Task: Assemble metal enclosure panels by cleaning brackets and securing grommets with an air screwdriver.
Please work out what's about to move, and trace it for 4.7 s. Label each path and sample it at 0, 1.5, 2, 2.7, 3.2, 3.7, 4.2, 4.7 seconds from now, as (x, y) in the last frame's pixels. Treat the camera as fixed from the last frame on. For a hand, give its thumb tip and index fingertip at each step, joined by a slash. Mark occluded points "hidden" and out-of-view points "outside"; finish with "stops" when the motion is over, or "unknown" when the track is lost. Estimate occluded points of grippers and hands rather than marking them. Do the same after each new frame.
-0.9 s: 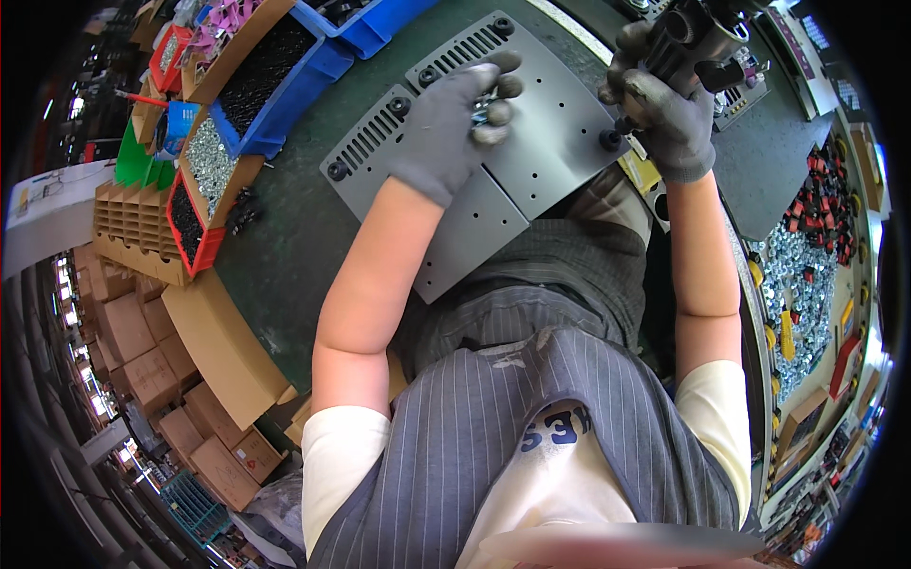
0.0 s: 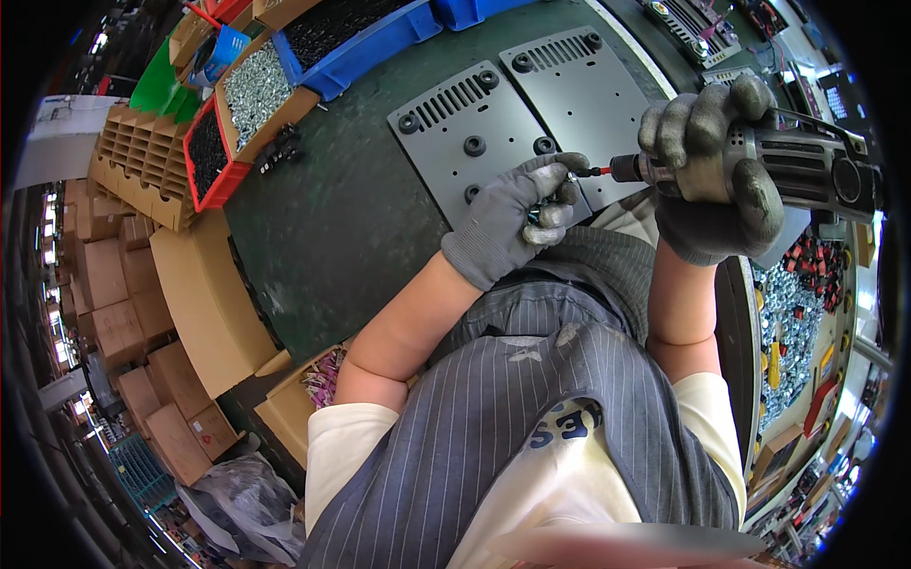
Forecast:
air screwdriver: (762, 165) (694, 137) (731, 121) (687, 132) (681, 152) (734, 161) (709, 179) (668, 151)
black rubber grommet: (474, 145) (474, 145) (474, 145) (474, 145) (474, 145) (477, 146) (572, 207) hidden
handful of silver screws: (535, 215) hidden (483, 137) (496, 200) hidden hidden hidden hidden
left hand: (553, 167)/(580, 166) (616, 202)/(591, 182) (496, 102)/(510, 94) (505, 153)/(535, 141) (517, 166)/(555, 161) (493, 152)/(471, 125) (580, 220)/(577, 197) (590, 220)/(564, 199)
right hand: (751, 190)/(752, 82) (631, 179)/(633, 117) (670, 144)/(659, 65) (699, 167)/(665, 47) (707, 190)/(666, 68) (750, 163)/(718, 90) (673, 185)/(683, 122) (600, 194)/(607, 139)

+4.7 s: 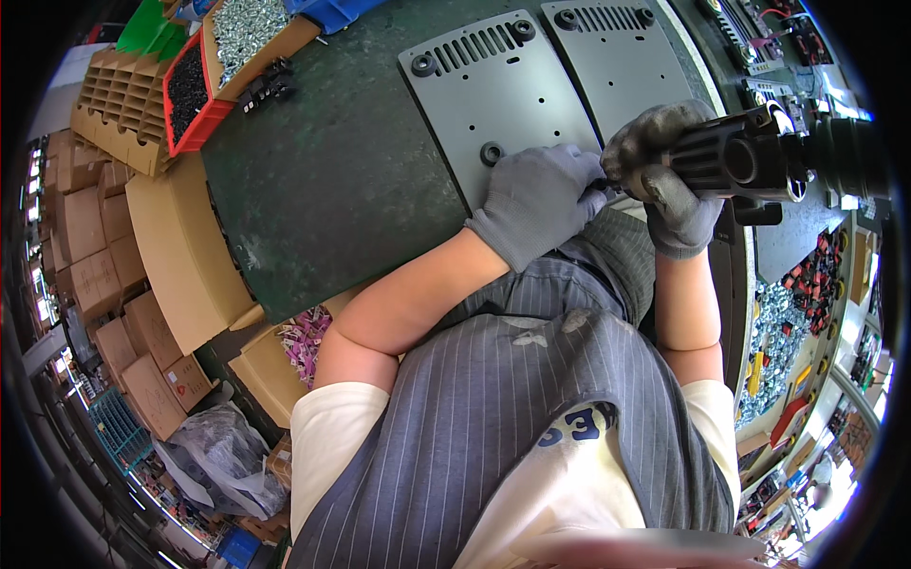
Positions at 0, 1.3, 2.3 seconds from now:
air screwdriver: (726, 156) (758, 199) (647, 208)
black rubber grommet: (491, 154) (491, 154) (497, 224)
left hand: (611, 200)/(584, 173) (519, 150)/(551, 176) (517, 237)/(507, 199)
right hand: (642, 183)/(663, 124) (723, 216)/(750, 83) (584, 226)/(600, 129)

